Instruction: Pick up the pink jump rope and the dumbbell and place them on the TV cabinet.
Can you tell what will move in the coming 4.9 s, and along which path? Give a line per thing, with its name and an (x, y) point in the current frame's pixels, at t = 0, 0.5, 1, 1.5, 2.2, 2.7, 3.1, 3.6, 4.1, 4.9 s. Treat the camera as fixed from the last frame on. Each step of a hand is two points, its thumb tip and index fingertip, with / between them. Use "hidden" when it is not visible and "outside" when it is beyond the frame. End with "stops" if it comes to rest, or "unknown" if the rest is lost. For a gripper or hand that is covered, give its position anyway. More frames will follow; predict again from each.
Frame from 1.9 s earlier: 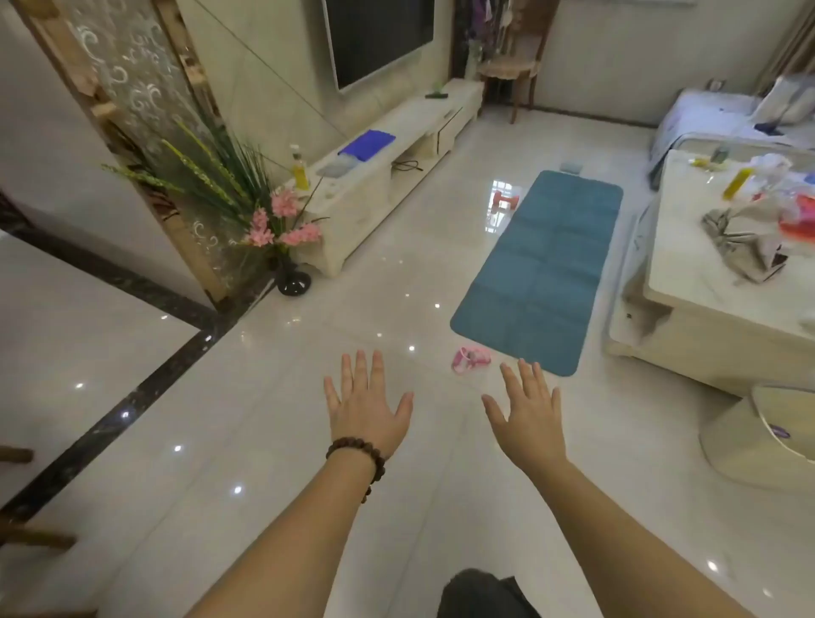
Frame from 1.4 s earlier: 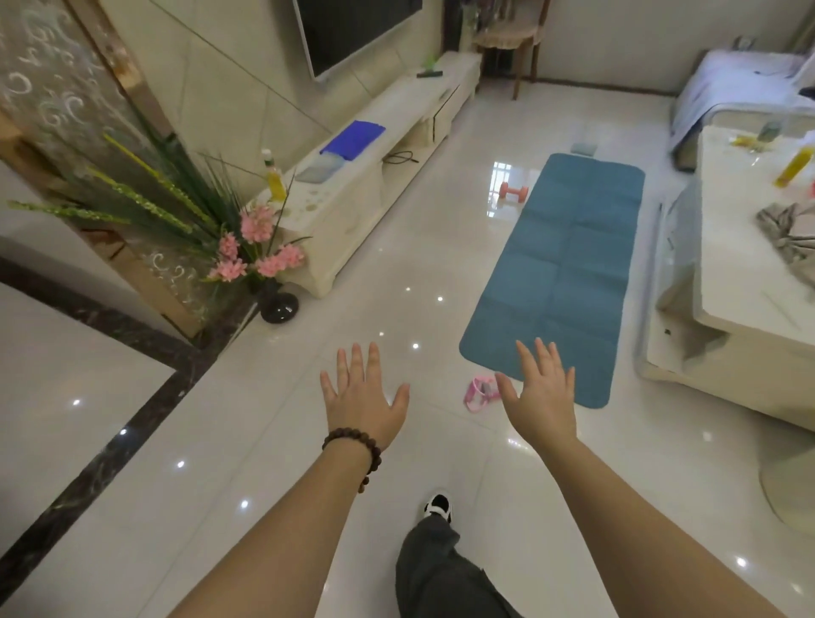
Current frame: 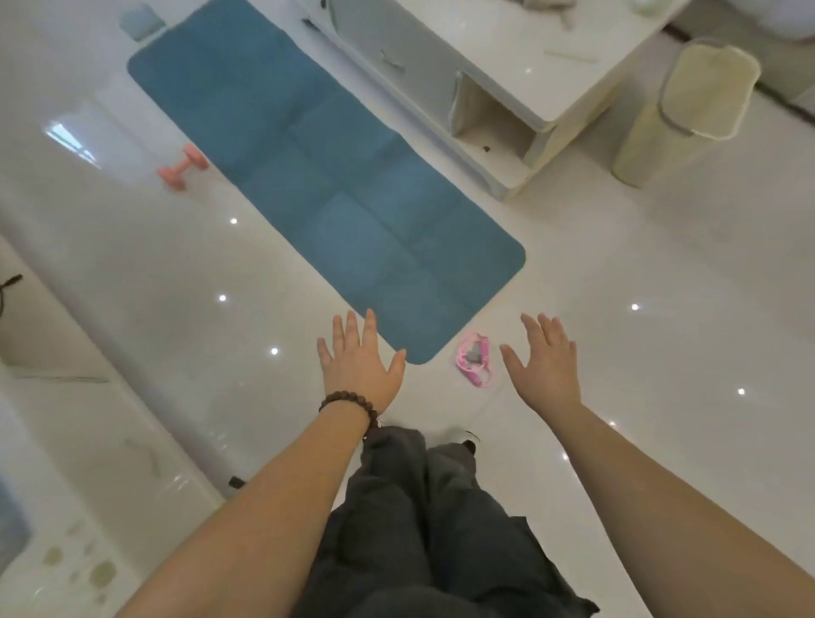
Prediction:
pink jump rope: (474, 358) (474, 358) (474, 358) (472, 346) (449, 261) (286, 198) (91, 126) (5, 51) outside (87, 11)
left hand: (399, 345)/(365, 306) (423, 347)/(406, 323) (418, 362)/(406, 342) (419, 356)/(407, 337) (358, 279)/(317, 251) (182, 272)/(116, 249) outside outside outside (19, 2)/outside
right hand: (507, 340)/(526, 314) (476, 367)/(494, 347) (457, 372)/(478, 346) (467, 360)/(474, 347) (441, 296)/(454, 271) (277, 240)/(283, 196) (72, 166)/(78, 115) outside outside (57, 12)/outside

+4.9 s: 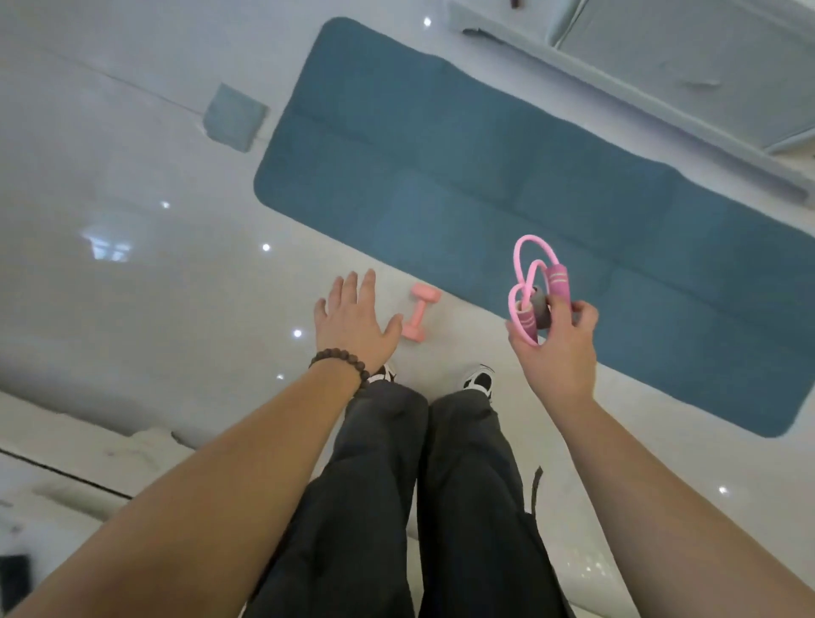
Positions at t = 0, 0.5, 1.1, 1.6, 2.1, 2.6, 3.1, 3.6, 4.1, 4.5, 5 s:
pink jump rope: (539, 294) (490, 297) (477, 303) (498, 259) (453, 133) (50, 138) outside outside outside outside outside
salmon-pink dumbbell: (419, 312) (419, 312) (421, 311) (397, 282) (263, 262) outside outside outside outside outside outside
left hand: (395, 309)/(366, 266) (427, 308)/(405, 285) (421, 316)/(418, 312) (402, 289)/(394, 282) (264, 280)/(260, 274) outside outside outside outside outside outside
right hand: (514, 325)/(552, 274) (473, 312)/(497, 284) (463, 318)/(475, 302) (482, 290)/(501, 251) (437, 201)/(461, 78) (15, 219)/outside outside outside outside outside outside

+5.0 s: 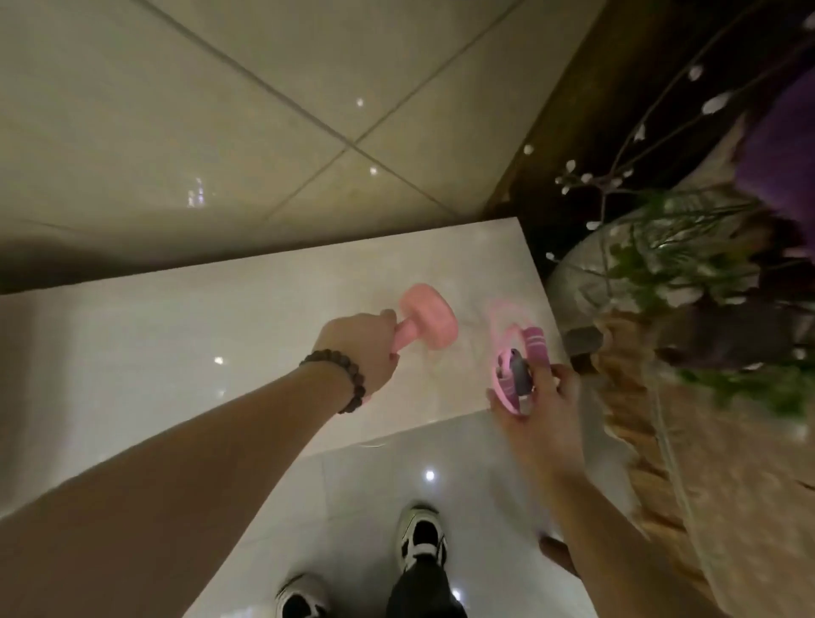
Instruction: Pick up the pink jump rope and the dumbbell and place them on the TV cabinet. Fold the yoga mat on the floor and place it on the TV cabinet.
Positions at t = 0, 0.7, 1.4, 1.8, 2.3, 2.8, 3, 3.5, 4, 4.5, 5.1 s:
pink jump rope: (517, 362) (510, 335) (511, 337) (501, 322) (505, 332) (507, 317) (507, 317) (507, 317) hidden hidden hidden
salmon-pink dumbbell: (400, 336) (464, 258) (482, 253) (499, 249) (499, 252) (499, 252) (499, 252) (499, 252) hidden hidden hidden
left hand: (394, 338)/(386, 333) (470, 258)/(457, 248) (458, 285)/(445, 230) (472, 280)/(462, 228) (466, 284)/(439, 219) (342, 352)/(292, 288) (112, 496)/(16, 377) unknown
right hand: (487, 394)/(528, 351) (494, 358)/(515, 326) (497, 366)/(522, 325) (490, 353)/(507, 316) (496, 371)/(522, 316) (462, 366)/(485, 308) (401, 457)/(432, 345) unknown

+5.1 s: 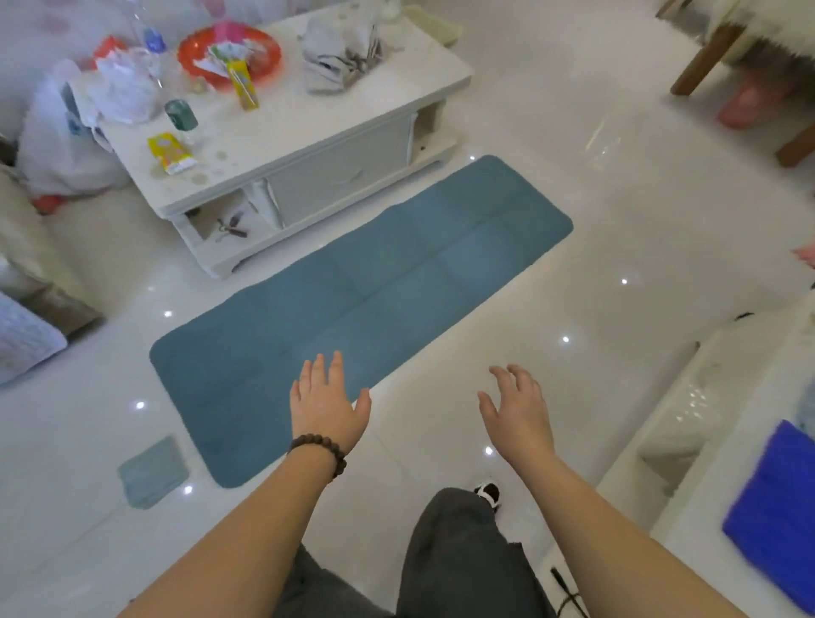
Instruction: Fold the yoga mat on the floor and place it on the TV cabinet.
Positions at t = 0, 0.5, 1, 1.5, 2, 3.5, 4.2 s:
blue and green yoga mat: (376, 296) (376, 296) (376, 296) (376, 296) (390, 282) (367, 257) (367, 257)
left hand: (364, 383)/(333, 348) (429, 307)/(390, 292) (423, 261)/(391, 253) (420, 307)/(397, 296) (423, 352)/(411, 326) (381, 286)/(365, 268) (360, 293)/(361, 274)
right hand: (484, 390)/(495, 365) (517, 275)/(514, 260) (497, 230)/(493, 220) (463, 272)/(457, 266) (448, 305)/(436, 294) (392, 252)/(381, 234) (408, 260)/(391, 257)

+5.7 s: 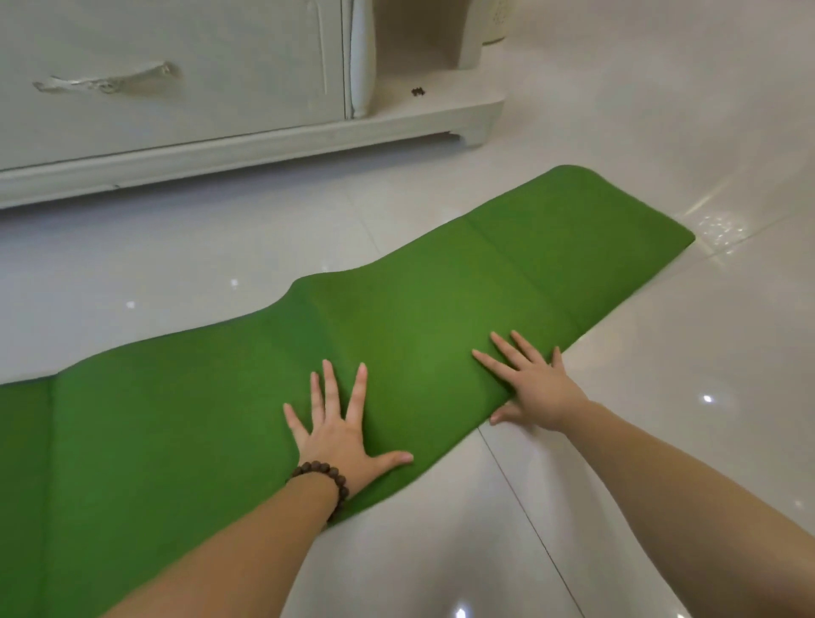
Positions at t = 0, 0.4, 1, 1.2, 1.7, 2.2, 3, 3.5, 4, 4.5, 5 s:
blue and green yoga mat: (210, 440) (205, 439) (217, 432) (218, 428) (234, 436) (263, 420) (219, 456) (198, 467) (84, 494) (173, 497) (270, 443)
left hand: (416, 451)/(357, 364) (417, 448)/(358, 364) (417, 453)/(369, 370) (417, 452)/(370, 368) (356, 436)/(329, 364) outside outside outside outside outside outside
right hand: (487, 421)/(477, 346) (538, 388)/(493, 358) (412, 450)/(399, 411) (528, 392)/(523, 359) (370, 402)/(369, 358) (98, 540)/(72, 474) outside outside outside outside outside/(48, 549)

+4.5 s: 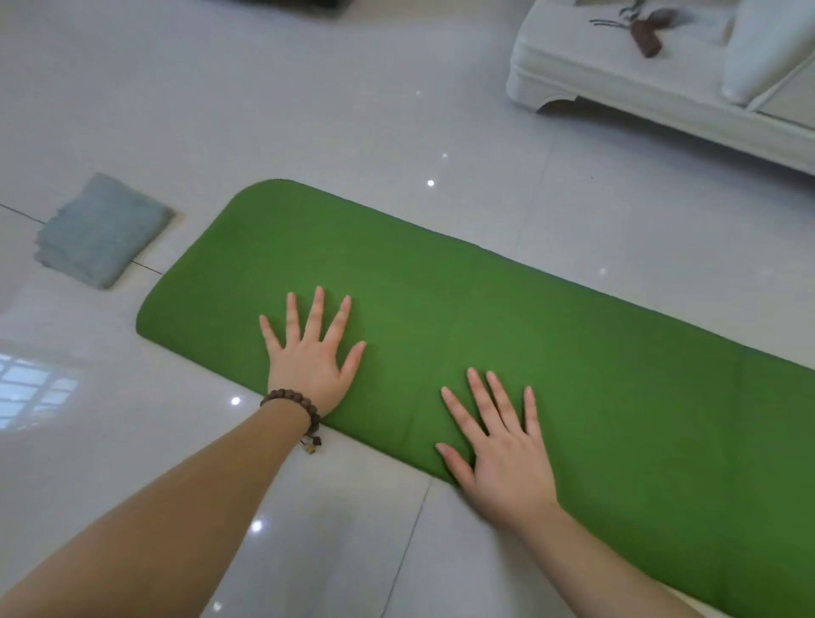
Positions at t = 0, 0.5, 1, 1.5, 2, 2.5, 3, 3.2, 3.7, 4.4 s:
blue and green yoga mat: (739, 497) outside (769, 496) (780, 470) (792, 481) (772, 474) (703, 459) (716, 468) (738, 472) (738, 472)
left hand: (360, 338)/(344, 295) (695, 535)/(700, 459) outside outside outside outside outside outside outside outside
right hand: (442, 440)/(449, 390) (734, 542)/(740, 490) outside outside outside outside outside outside outside outside

